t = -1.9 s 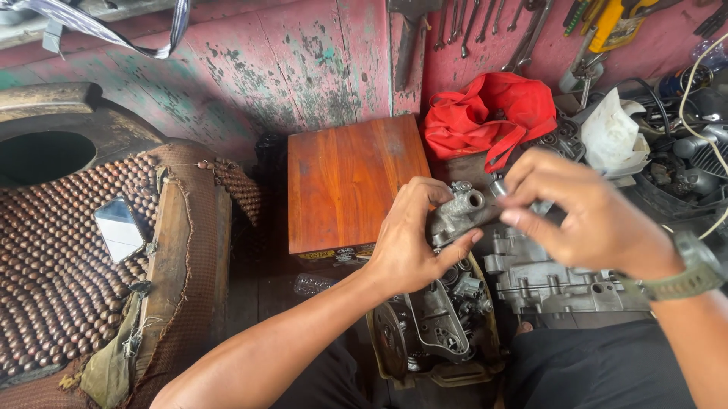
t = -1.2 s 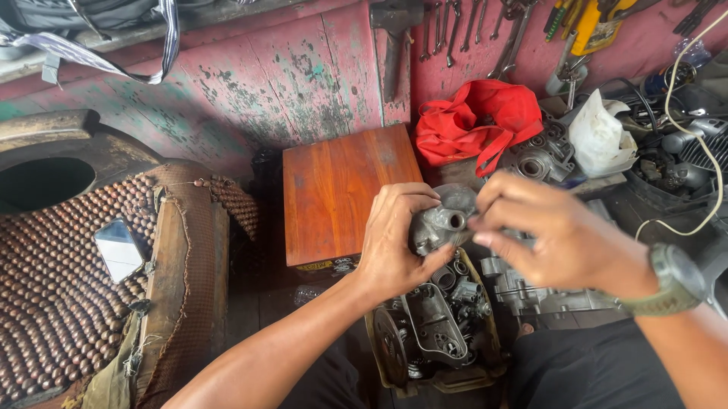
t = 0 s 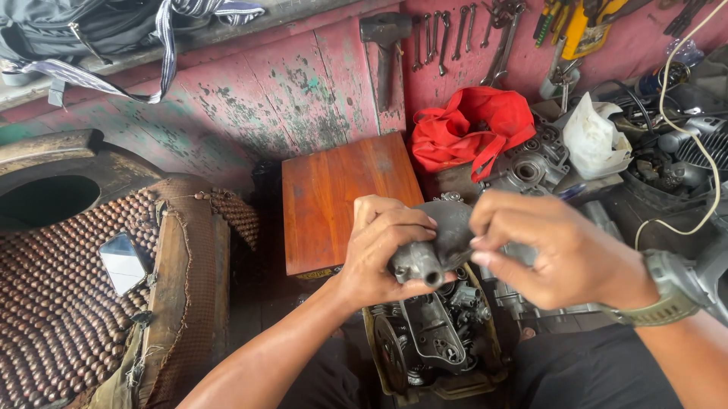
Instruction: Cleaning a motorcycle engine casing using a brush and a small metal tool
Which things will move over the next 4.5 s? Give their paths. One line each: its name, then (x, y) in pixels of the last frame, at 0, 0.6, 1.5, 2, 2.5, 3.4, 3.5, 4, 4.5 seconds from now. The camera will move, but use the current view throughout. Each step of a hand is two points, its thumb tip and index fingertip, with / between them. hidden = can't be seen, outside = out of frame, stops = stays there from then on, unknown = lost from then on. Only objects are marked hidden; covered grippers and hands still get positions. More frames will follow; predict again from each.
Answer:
round grey metal engine cover with spout: (436, 239) (441, 241) (442, 240) (441, 242) (413, 203) (455, 219) (463, 221) (427, 191) (419, 186)
blue and clear toothbrush: (478, 250) (499, 236) (505, 233) (486, 247) (548, 139) (686, 321) (679, 305) (535, 118) (487, 129)
left hand: (455, 282)/(429, 236) (457, 280)/(431, 237) (455, 280)/(433, 236) (456, 284)/(437, 238) (359, 173)/(372, 175) (389, 190)/(404, 188) (399, 192)/(408, 199) (313, 216)/(386, 154) (364, 220)/(413, 167)
right hand: (477, 258)/(496, 257) (490, 248)/(511, 248) (495, 235)/(520, 237) (475, 251)/(496, 251) (556, 148)/(559, 140) (685, 330)/(701, 320) (677, 313)/(696, 300) (501, 156)/(510, 139) (465, 152)/(467, 145)

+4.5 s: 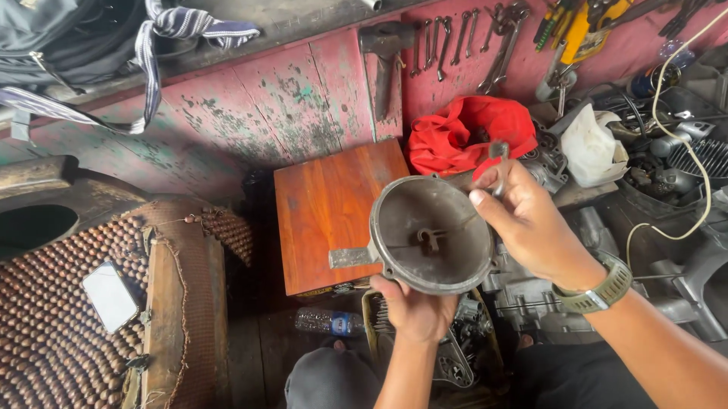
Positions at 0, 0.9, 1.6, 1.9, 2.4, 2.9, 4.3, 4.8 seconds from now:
round grey metal engine cover with spout: (430, 235) (425, 255) (421, 252) (420, 252) (417, 250) (414, 251) (410, 251) (422, 251)
blue and clear toothbrush: (499, 173) (532, 233) (543, 236) (540, 236) (563, 228) (576, 229) (586, 232) (564, 232)
left hand: (376, 280)/(423, 213) (369, 291)/(424, 204) (345, 261)/(385, 208) (344, 263)/(384, 211) (346, 267)/(386, 216) (348, 266)/(389, 217) (358, 261)/(401, 217) (354, 265)/(396, 222)
right hand: (476, 196)/(478, 188) (518, 241)/(491, 244) (502, 253)/(493, 251) (502, 247)/(489, 249) (517, 240)/(514, 244) (527, 234)/(515, 239) (526, 237)/(514, 239) (534, 237)/(524, 232)

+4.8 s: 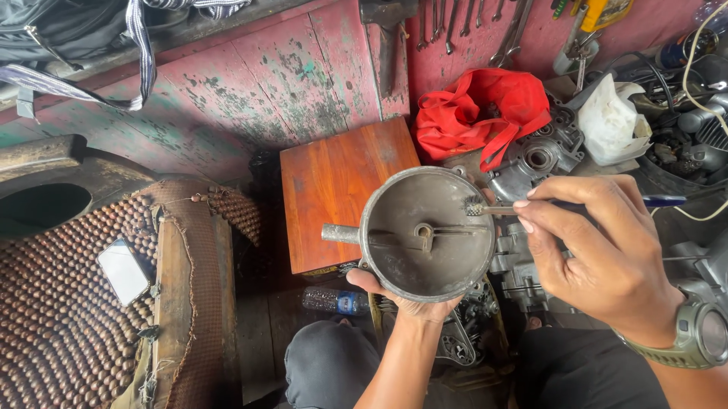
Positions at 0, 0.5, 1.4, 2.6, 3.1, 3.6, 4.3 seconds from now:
round grey metal engine cover with spout: (427, 234) (428, 232) (436, 232) (481, 201) (478, 199) (492, 191) (461, 258)
blue and clear toothbrush: (566, 207) (556, 224) (551, 219) (550, 176) (537, 175) (566, 166) (522, 196)
left hand: (358, 247)/(401, 205) (366, 245)/(425, 190) (353, 256)/(423, 198) unknown
right hand: (534, 213)/(524, 207) (513, 236)/(505, 234) (534, 227)/(518, 206) (530, 174)/(530, 154) (526, 176)/(527, 153) (549, 167)/(545, 148) (498, 215)/(492, 200)

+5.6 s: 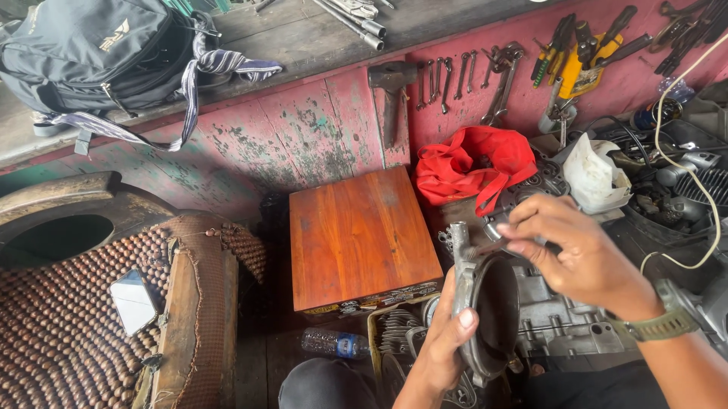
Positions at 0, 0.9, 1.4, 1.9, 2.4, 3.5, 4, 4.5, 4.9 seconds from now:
round grey metal engine cover with spout: (485, 309) (479, 312) (480, 310) (483, 309) (493, 310) hidden (506, 248) (536, 261) (501, 284)
blue and clear toothbrush: (526, 239) (523, 230) (522, 231) (516, 241) (527, 281) hidden (575, 220) (601, 229) (541, 228)
left hand: (474, 312)/(490, 255) (471, 314)/(491, 257) (469, 313)/(485, 261) (472, 313)/(480, 265) (459, 305)/(474, 268) outside unknown
right hand: (512, 242)/(506, 235) (523, 238)/(517, 228) (524, 236)/(522, 229) (512, 250)/(508, 242) (485, 268)/(478, 258) unknown

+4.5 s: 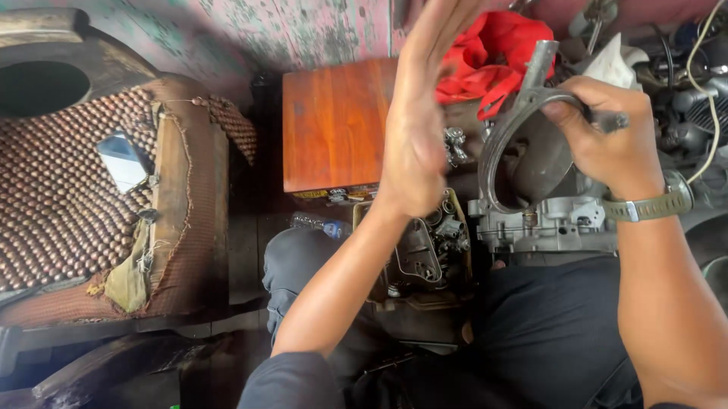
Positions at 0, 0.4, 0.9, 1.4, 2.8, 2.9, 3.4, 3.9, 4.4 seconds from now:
round grey metal engine cover with spout: (531, 150) (491, 171) (463, 150) (449, 143) (459, 155) (460, 156) (450, 152) (444, 151) (458, 164)
blue and clear toothbrush: (605, 120) (545, 117) (530, 123) (517, 120) (527, 125) (529, 124) (510, 130) (529, 117) (554, 107)
left hand: (426, 156)/outside (437, 145)/(514, 144) (407, 127)/(474, 116) (389, 123)/(447, 109) (404, 127)/(464, 114) (403, 126)/(466, 117) (392, 133)/(442, 122) (380, 122)/(448, 109) (397, 128)/(465, 122)
right hand: (545, 105)/(550, 112) (494, 125)/(501, 115) (522, 131)/(529, 110) (526, 126)/(504, 105) (543, 131)/(510, 127) (544, 129)/(511, 125) (522, 136)/(510, 125) (545, 128)/(590, 89) (573, 111)/(609, 90)

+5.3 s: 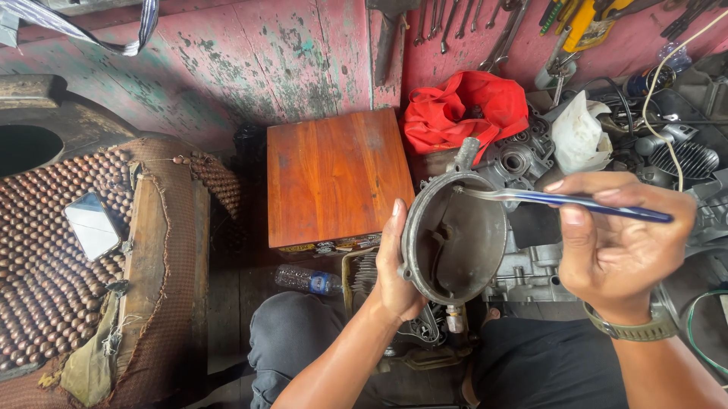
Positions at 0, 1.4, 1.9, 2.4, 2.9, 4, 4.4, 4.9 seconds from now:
round grey metal engine cover with spout: (455, 236) (448, 232) (442, 230) (441, 230) (441, 229) (412, 212) stops
blue and clear toothbrush: (560, 201) (545, 199) (538, 206) (537, 215) (523, 228) (475, 263) (477, 265) (472, 257)
left hand: (397, 204)/(455, 198) (387, 201)/(442, 190) (378, 201)/(434, 186) (375, 200)/(431, 186) (371, 198)/(427, 182) (352, 195)/(411, 172) (342, 197)/(403, 172) (341, 197)/(401, 169)
right hand: (572, 207)/(620, 198) (560, 208)/(603, 200) (556, 217)/(599, 210) (556, 223)/(600, 216) (548, 234)/(585, 221) (487, 284)/(517, 284) (489, 285)/(507, 278) (484, 276)/(501, 271)

